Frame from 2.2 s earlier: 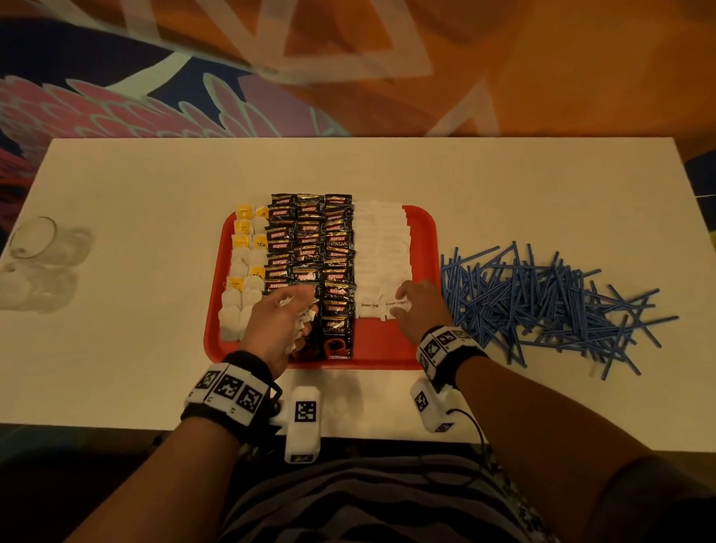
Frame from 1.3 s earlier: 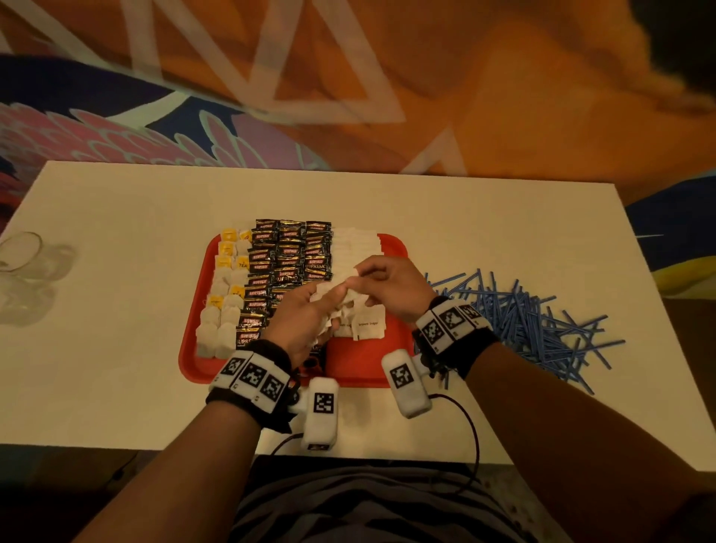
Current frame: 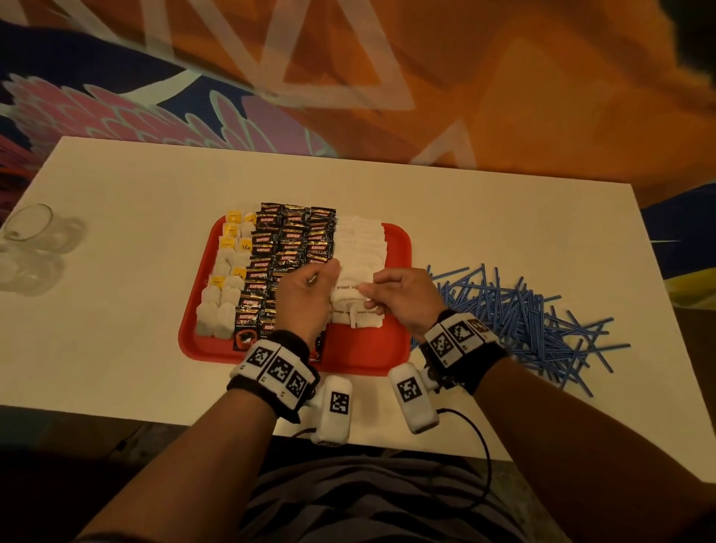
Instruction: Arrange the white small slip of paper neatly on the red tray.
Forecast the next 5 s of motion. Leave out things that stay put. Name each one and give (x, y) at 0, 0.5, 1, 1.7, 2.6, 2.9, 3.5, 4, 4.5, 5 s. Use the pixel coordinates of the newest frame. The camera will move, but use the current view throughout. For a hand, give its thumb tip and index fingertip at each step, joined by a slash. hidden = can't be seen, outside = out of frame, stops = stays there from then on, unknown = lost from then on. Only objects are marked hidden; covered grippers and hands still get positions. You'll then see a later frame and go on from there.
white paper packet: (348, 298) (350, 323) (339, 321) stops
white paper packet: hidden hidden hidden (289, 306) (366, 273) (357, 274) (354, 281) (368, 313) (366, 321) (368, 322)
left hand: (332, 259)/(339, 278) (279, 288)/(291, 307) (257, 293)/(269, 311) (291, 307)/(295, 293) (349, 268)/(349, 268) (338, 266)/(341, 266) (337, 276)/(341, 282) (315, 270)/(321, 299) (298, 284)/(305, 310) (296, 282)/(304, 309)
right hand: (359, 286)/(366, 283) (359, 323)/(366, 318) (351, 320)/(362, 324) (345, 302)/(344, 293) (382, 250)/(380, 255) (355, 271)/(361, 265) (361, 279)/(366, 276) (370, 310)/(378, 305) (369, 320)/(379, 320) (374, 322)/(384, 322)

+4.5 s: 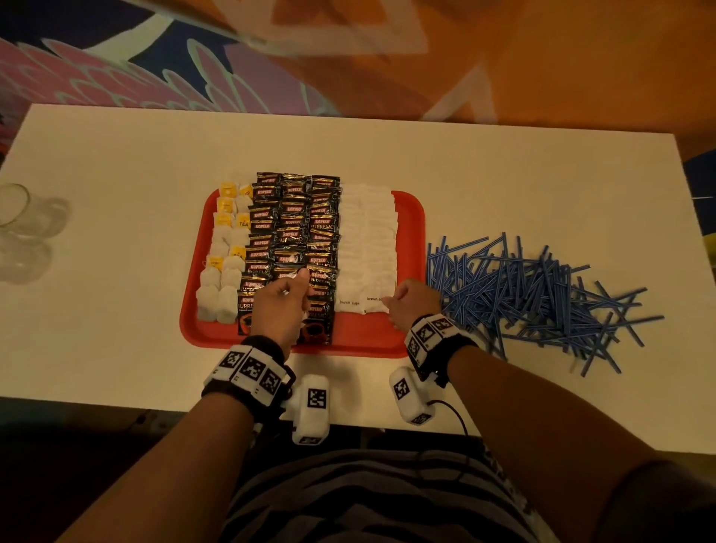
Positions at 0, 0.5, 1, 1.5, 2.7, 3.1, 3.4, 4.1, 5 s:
white paper packet: hidden hidden hidden hidden (377, 234) (376, 245) (368, 254) (345, 293) (348, 310)
left hand: (302, 266)/(312, 294) (300, 264)/(310, 292) (299, 263)/(316, 287) (331, 228)/(367, 257) (375, 247)/(374, 242) (363, 235)/(368, 240) (350, 243)/(357, 242) (333, 256)/(335, 284) (258, 280)/(267, 295)
right hand: (380, 298)/(391, 299) (386, 300)/(397, 301) (374, 307)/(366, 291) (345, 275)/(346, 269) (383, 230)/(389, 223) (373, 210)/(385, 212) (381, 218)/(388, 215) (347, 289)/(366, 297) (353, 305)/(374, 306)

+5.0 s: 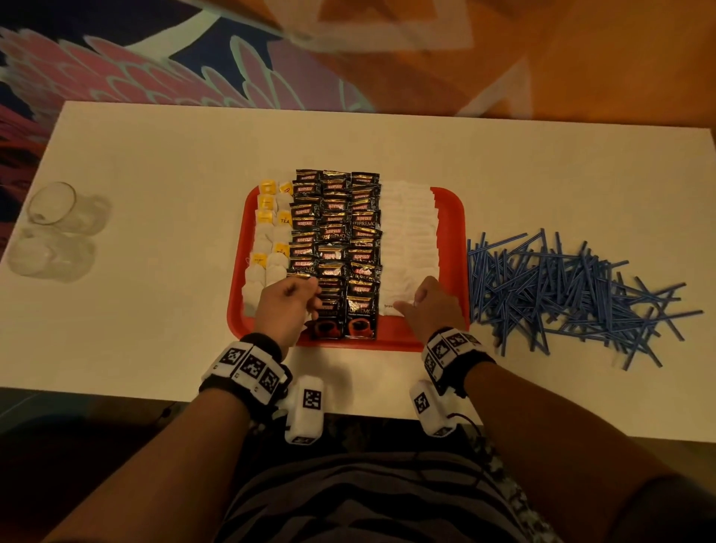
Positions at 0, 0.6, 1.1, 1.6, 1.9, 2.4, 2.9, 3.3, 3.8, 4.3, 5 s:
white paper packet: hidden hidden (421, 262) (453, 263) (456, 257) (447, 254) (418, 258) (423, 273) (422, 302) (423, 304) (439, 312)
bunch of white paper packets: hidden (331, 305) (364, 289) (399, 271) hidden hidden hidden hidden hidden (349, 320) (389, 290)
left hand: (311, 277)/(320, 291) (329, 249)/(353, 277) (410, 222)/(426, 245) (391, 238)/(405, 229) (440, 247)/(444, 253) (435, 249)/(434, 253) (383, 223)/(393, 245) (394, 272)/(393, 275) (369, 285)/(369, 291) (359, 283)/(363, 293) (360, 226)/(401, 251)
right hand: (398, 301)/(419, 302) (399, 291)/(408, 279) (410, 276)/(419, 258) (457, 256)/(467, 241) (460, 249)/(462, 243) (452, 228)/(453, 229) (421, 263)/(429, 252) (431, 271)/(435, 265) (428, 302)/(432, 293) (422, 304)/(422, 295) (386, 281)/(393, 275)

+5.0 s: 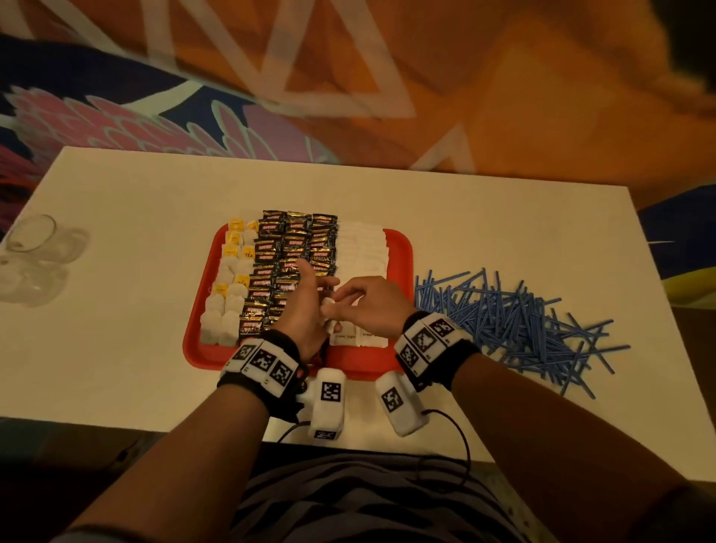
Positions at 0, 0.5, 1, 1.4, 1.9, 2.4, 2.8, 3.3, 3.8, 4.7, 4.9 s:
white paper packet: hidden hidden (364, 280) (360, 267) (365, 280) (346, 296) (341, 329) (342, 340) (341, 341) (347, 343) (347, 343)
white paper packet: hidden hidden hidden hidden hidden hidden hidden hidden (286, 333) (347, 282) (354, 279)
bunch of white paper packets: (329, 317) (345, 303) hidden hidden hidden hidden hidden hidden hidden hidden hidden
left hand: (301, 257)/(343, 282) (316, 239)/(357, 264) (353, 269)/(357, 279) (357, 285)/(355, 276) (362, 286)/(363, 271) (351, 297)/(350, 297) (312, 305)/(316, 306) (289, 306)/(295, 312) (283, 333)/(299, 316) (340, 281)/(334, 259) (357, 295)/(363, 273)
right hand: (321, 306)/(330, 303) (345, 292)/(346, 293) (367, 264)/(369, 266) (359, 270)/(369, 271) (373, 259)/(375, 271) (355, 304)/(363, 298) (348, 332)/(359, 326) (350, 346)/(361, 347) (349, 344)/(342, 334) (357, 289)/(361, 272) (367, 279)/(367, 259)

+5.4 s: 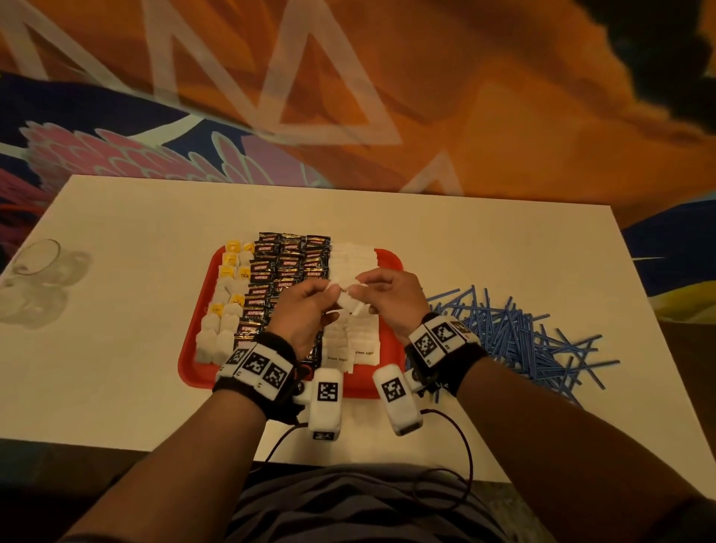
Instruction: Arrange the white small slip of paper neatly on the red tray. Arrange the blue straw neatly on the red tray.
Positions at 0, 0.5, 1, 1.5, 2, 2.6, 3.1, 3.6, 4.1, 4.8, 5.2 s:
white paper packet: (350, 298) (346, 321) (358, 362) (355, 362) (360, 362) (366, 362) stops
bunch of blue straws: (470, 316) (470, 316) (470, 316) (470, 316) (470, 316) (470, 316) (472, 317) (497, 322) (486, 323) (475, 318) (480, 323)
left hand: (336, 289)/(342, 289) (333, 306)/(336, 306) (320, 364)/(334, 355) (333, 380)/(342, 366) (335, 370)/(343, 358) (360, 364)/(360, 338) (477, 356)/(450, 311) (469, 348)/(455, 305) (457, 343)/(433, 320) (448, 317)/(430, 316) (463, 311)/(446, 318)
right hand: (346, 287)/(353, 279) (344, 322)/(354, 318) (364, 363)/(374, 361) (361, 364)/(355, 355) (364, 362)/(356, 342) (382, 359)/(385, 339) (484, 358)/(487, 345) (520, 359)/(521, 347) (526, 359)/(527, 348) stops

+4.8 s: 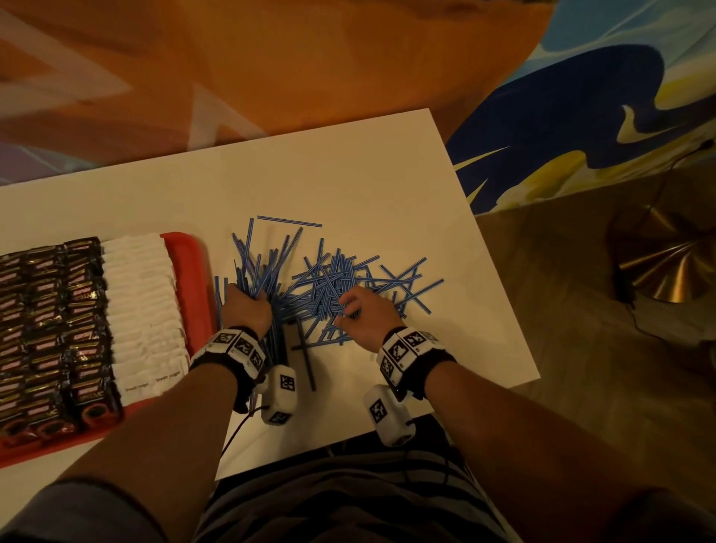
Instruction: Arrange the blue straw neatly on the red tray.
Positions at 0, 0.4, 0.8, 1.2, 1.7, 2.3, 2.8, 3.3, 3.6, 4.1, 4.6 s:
bunch of blue straws: (263, 293) (264, 299) (264, 305) (253, 308) (233, 277) (197, 265) (173, 253) (128, 233) (152, 251) (179, 267) (179, 263)
left hand: (260, 292)/(246, 294) (272, 281)/(262, 292) (274, 284)/(274, 296) (268, 279)/(259, 295) (235, 238)/(233, 272) (189, 220)/(212, 239) (160, 208)/(165, 244) (112, 187)/(120, 220) (165, 199)/(166, 237) (200, 214)/(215, 257) (204, 228)/(192, 258)
right hand: (336, 316)/(340, 301) (338, 321)/(341, 307) (331, 313)/(333, 303) (317, 307)/(318, 299) (264, 336)/(270, 314) (234, 322)/(260, 324) (232, 308)/(250, 311) (258, 298)/(274, 319) (264, 262)/(239, 265) (206, 258)/(204, 240) (142, 164)/(150, 162)

